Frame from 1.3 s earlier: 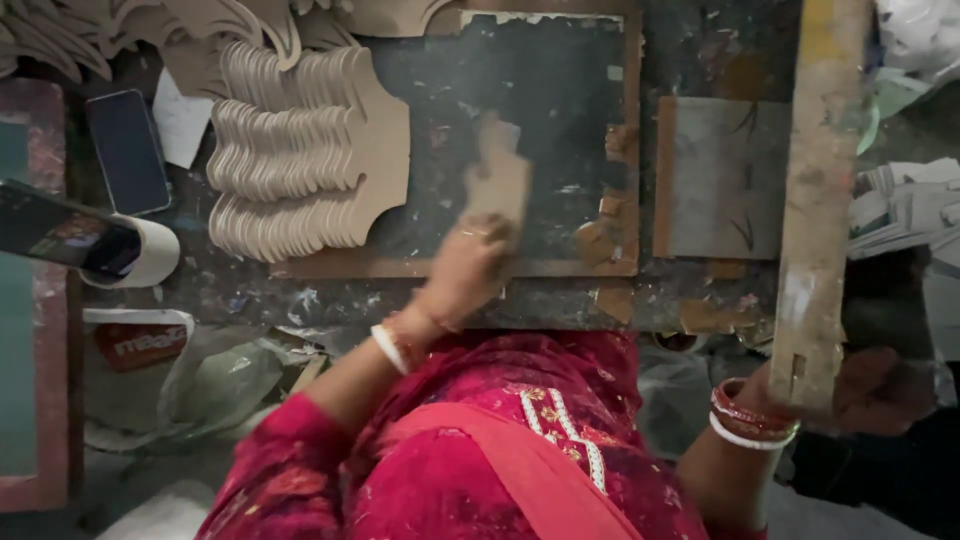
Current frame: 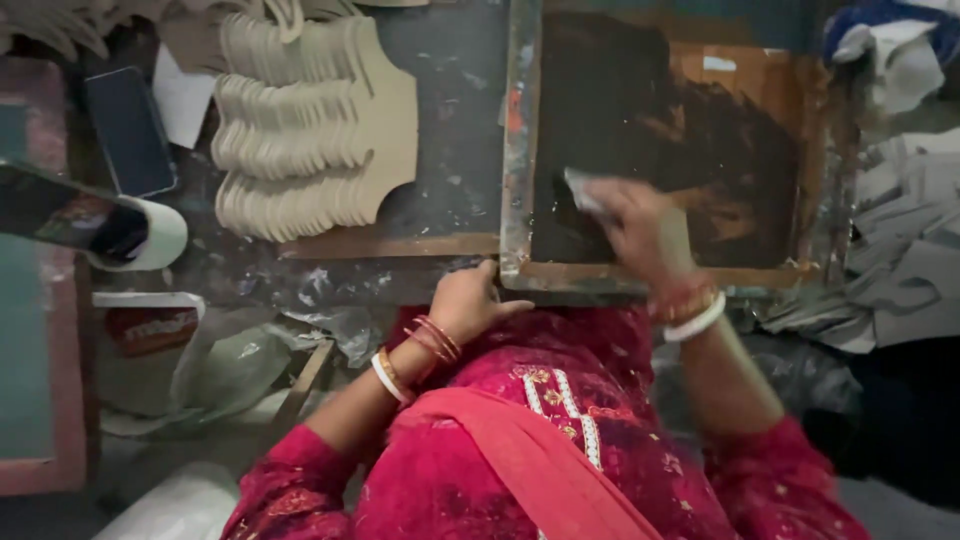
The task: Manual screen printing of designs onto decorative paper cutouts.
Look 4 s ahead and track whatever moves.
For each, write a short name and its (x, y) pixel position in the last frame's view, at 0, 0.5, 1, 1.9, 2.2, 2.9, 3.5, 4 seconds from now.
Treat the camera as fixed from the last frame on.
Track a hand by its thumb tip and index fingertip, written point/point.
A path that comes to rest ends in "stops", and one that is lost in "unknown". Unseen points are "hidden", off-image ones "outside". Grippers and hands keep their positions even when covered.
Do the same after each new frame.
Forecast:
wooden screen printing frame: (675, 127) (667, 125) (766, 110) (873, 117) (900, 125) (887, 161) (679, 114) (667, 114)
small white squeegee card: (586, 192) (579, 187) hidden hidden hidden hidden (575, 188) (572, 161)
beige paper cutout: (390, 123) (390, 123) (390, 123) (361, 114) (468, 146) (588, 121) hidden hidden
left hand: (527, 299)/(498, 274) (514, 297)/(491, 279) (583, 270)/(587, 219) (412, 184)/(408, 161) (492, 204)/(496, 191) (591, 196)/(615, 176) (530, 283)/(507, 256) (508, 289)/(486, 273)
right hand: (597, 207)/(589, 182) (589, 203)/(568, 186) (793, 287)/(808, 278) (872, 333)/(932, 317) (912, 357)/outside (924, 332)/outside (596, 211)/(584, 183) (588, 180)/(561, 161)

